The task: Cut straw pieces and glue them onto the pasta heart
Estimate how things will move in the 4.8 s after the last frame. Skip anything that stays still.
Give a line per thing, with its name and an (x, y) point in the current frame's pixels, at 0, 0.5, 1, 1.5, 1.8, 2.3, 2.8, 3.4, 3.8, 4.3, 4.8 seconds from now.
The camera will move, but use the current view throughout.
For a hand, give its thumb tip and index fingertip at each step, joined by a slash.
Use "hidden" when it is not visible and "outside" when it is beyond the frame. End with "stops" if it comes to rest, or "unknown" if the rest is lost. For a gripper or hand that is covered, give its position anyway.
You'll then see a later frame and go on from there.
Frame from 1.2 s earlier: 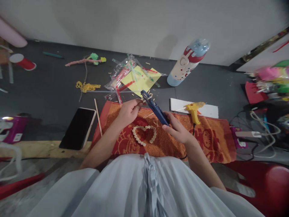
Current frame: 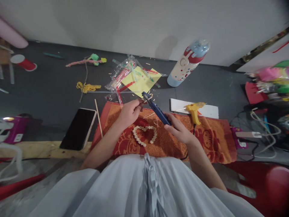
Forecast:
blue-handled cutting pliers: (156, 109) (155, 108) (154, 110) (153, 108) (156, 107) (153, 109) (151, 109) (151, 109) (150, 107) (148, 102) (147, 102)
thin wooden stick: (138, 105) (138, 105) (138, 105) (139, 107) (138, 105) (136, 104) (136, 104) (138, 102) (138, 101) (124, 101) (124, 101)
left hand: (141, 105)/(145, 107) (141, 104)/(142, 110) (145, 104)/(145, 110) (145, 104)/(144, 113) (141, 103)/(142, 109) (140, 102)/(141, 106) (139, 104)/(140, 109) (138, 104)/(139, 110) (139, 102)/(140, 106) (158, 115)/(154, 107) (156, 113)/(153, 108)
right hand: (164, 126)/(160, 114) (162, 124)/(159, 114) (161, 125)/(159, 116) (160, 122)/(161, 123) (162, 119)/(163, 124) (158, 123)/(157, 120) (157, 123)/(155, 118) (156, 123)/(155, 118) (155, 122)/(154, 118) (150, 120)/(151, 111) (150, 120)/(150, 112)

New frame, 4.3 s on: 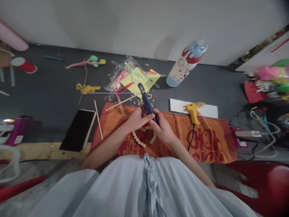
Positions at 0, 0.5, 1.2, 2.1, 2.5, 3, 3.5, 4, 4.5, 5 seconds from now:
blue-handled cutting pliers: (147, 102) (146, 103) (153, 106) (154, 109) stops
thin wooden stick: (123, 102) (123, 102) (130, 107) (136, 105) stops
left hand: (157, 115)/(153, 107) (155, 113)/(152, 109) (139, 102)/(141, 100) (139, 104)/(143, 109) (137, 105)/(142, 107) (137, 106)/(142, 108) (136, 106)/(143, 103) (136, 107)/(143, 102) (140, 106)/(143, 112) (142, 105)/(144, 110)
right hand: (149, 121)/(150, 112) (149, 120)/(149, 112) (157, 122)/(156, 115) (161, 126)/(159, 114) (162, 126)/(159, 114) (162, 125)/(159, 115) (162, 125)/(158, 114) (162, 126)/(159, 114) (162, 126)/(159, 113) (160, 126)/(159, 117)

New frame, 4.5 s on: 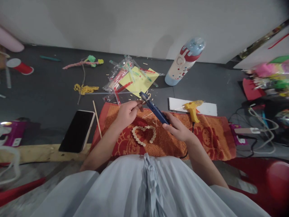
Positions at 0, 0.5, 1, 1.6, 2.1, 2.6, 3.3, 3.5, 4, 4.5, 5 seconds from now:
blue-handled cutting pliers: (154, 108) (153, 109) (149, 108) (141, 114) (142, 117) (140, 122) (144, 122) (146, 120) (150, 110) stops
thin wooden stick: (138, 105) (137, 106) (117, 118) (117, 118) (117, 118) (117, 121) (126, 118) (127, 117) (131, 107) stops
left hand: (139, 105)/(143, 111) (141, 104)/(143, 110) (93, 126)/(79, 113) (91, 132)/(66, 116) (89, 131)/(72, 115) (123, 124)/(125, 118) (127, 119)/(128, 125) (129, 117)/(130, 123) (135, 106)/(137, 112) (133, 106)/(134, 113) (135, 107)/(136, 110)
right hand: (162, 125)/(159, 113) (160, 125)/(158, 116) (155, 125)/(152, 120) (146, 131)/(145, 127) (147, 133)/(146, 128) (145, 138)/(145, 131) (149, 139)/(147, 128) (151, 136)/(149, 124) (156, 128)/(155, 114) (153, 126)/(152, 118) (153, 127)/(152, 119)

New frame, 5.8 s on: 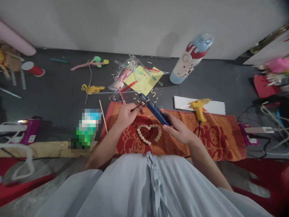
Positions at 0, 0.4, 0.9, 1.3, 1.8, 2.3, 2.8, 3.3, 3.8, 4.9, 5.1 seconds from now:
left hand: (142, 106)/(143, 113) (142, 105)/(141, 114) (141, 106)/(141, 114) (141, 106)/(141, 114) (143, 107)/(142, 110) (143, 106)/(142, 112) (144, 107)/(141, 116) (140, 102)/(141, 103) (140, 106)/(143, 107) (138, 107)/(140, 112) (138, 106)/(138, 112)
right hand: (162, 126)/(159, 115) (160, 126)/(159, 119) (160, 125)/(160, 121) (161, 124)/(159, 120) (161, 126)/(158, 112) (160, 125)/(159, 119) (162, 122)/(165, 124) (163, 121)/(161, 116) (158, 124)/(157, 117) (158, 124)/(156, 116) (156, 123)/(155, 119)

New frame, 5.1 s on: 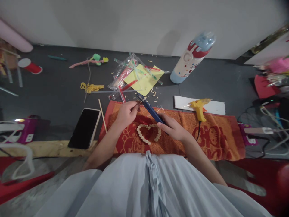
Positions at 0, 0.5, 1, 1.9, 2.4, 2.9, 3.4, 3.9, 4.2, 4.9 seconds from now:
left hand: (138, 106)/(138, 112) (139, 104)/(139, 111) (143, 106)/(137, 112) (144, 105)/(140, 107) (144, 104)/(141, 108) (141, 106)/(142, 107) (141, 107)/(143, 107) (141, 107)/(143, 107) (140, 104)/(142, 109) (141, 105)/(139, 111)
right hand: (156, 123)/(155, 118) (157, 123)/(156, 120) (159, 125)/(156, 115) (160, 124)/(158, 112) (161, 127)/(157, 114) (161, 125)/(157, 114) (162, 125)/(157, 115) (162, 125)/(157, 116) (159, 123)/(156, 114) (158, 124)/(156, 119)

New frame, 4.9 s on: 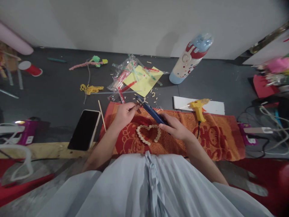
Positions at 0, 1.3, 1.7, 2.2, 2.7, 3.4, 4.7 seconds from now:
blue-handled cutting pliers: (150, 111) (157, 114) (157, 109) (158, 99) (155, 100) (153, 100) (156, 103)
thin wooden stick: (135, 107) (141, 107) (133, 113) (126, 97) (126, 97) (126, 97) (128, 99)
left hand: (140, 106)/(139, 112) (144, 109)/(146, 111) (153, 109)/(149, 111) (167, 109)/(163, 107) (162, 105)/(157, 103) (163, 110)/(155, 103) (139, 96)/(140, 91)
right hand: (158, 125)/(156, 120) (160, 127)/(162, 121) (161, 122)/(162, 122) (161, 118)/(158, 113) (156, 117)/(153, 112) (155, 116)/(151, 108) (160, 117)/(157, 108)

